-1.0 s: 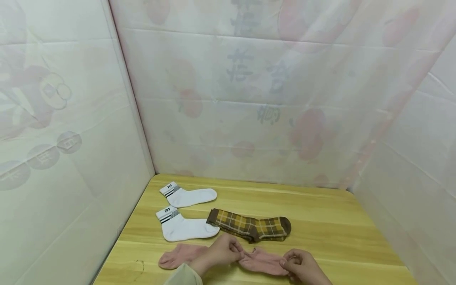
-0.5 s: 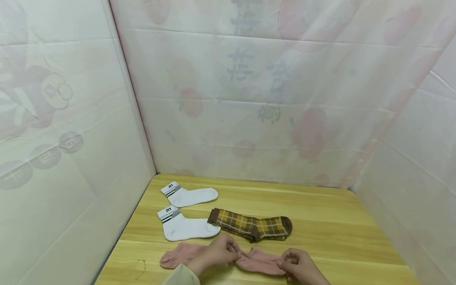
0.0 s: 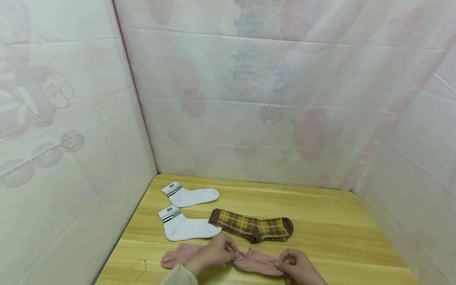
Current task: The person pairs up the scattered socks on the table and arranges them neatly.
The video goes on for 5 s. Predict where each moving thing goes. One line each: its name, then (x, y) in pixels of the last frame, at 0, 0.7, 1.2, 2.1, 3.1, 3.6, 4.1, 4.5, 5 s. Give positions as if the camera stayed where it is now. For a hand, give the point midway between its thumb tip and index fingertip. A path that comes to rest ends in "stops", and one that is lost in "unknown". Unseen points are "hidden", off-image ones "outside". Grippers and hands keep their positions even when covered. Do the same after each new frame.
left hand: (245, 259) (241, 259) (241, 259) (240, 259) (240, 258) (241, 260) (233, 254) (210, 242) (183, 245)
right hand: (284, 267) (281, 267) (281, 269) (280, 269) (281, 268) (281, 269) (278, 260) (263, 254) (244, 252)

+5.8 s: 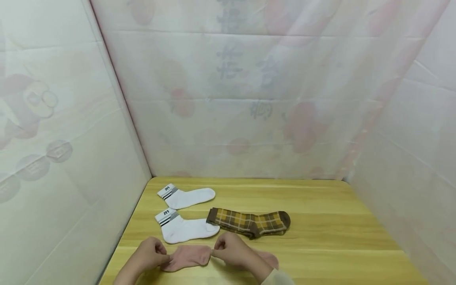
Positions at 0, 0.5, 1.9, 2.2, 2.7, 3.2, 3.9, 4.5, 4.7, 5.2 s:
pink ankle sock: (187, 256) (187, 255) (190, 252) (190, 251) (197, 249) (209, 246) (229, 244) (241, 246) (243, 248) (247, 252)
left hand: (173, 259) (175, 259) (178, 255) (179, 252) (186, 250) (196, 247) (215, 246) (226, 249) (228, 250) (232, 255)
right hand: (218, 256) (216, 255) (213, 256) (215, 254) (223, 252) (235, 249) (254, 249) (266, 252) (268, 253) (273, 257)

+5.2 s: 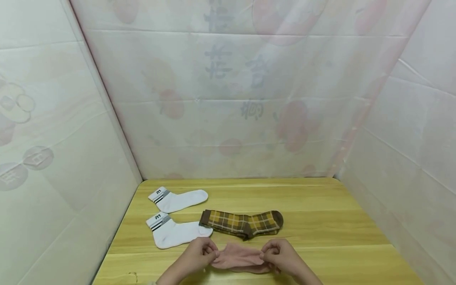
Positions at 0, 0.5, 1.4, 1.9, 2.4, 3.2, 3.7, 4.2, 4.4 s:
pink ankle sock: (237, 256) (240, 259) (246, 262) stops
left hand: (225, 257) (227, 261) (231, 264) (232, 265) (232, 265) (230, 265) (231, 264) (214, 247) (201, 237)
right hand: (267, 257) (271, 259) (276, 264) (278, 266) (278, 267) (277, 268) (275, 262) (254, 246) (245, 245)

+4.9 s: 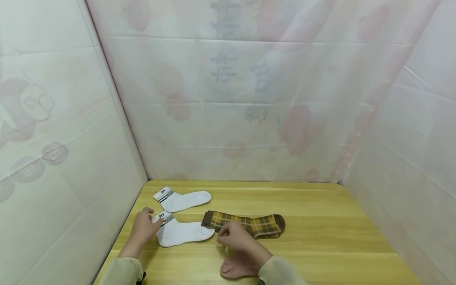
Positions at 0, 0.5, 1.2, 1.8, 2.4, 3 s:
white sock with black stripes: hidden (180, 232) (178, 239) (178, 243) (180, 242) (188, 232)

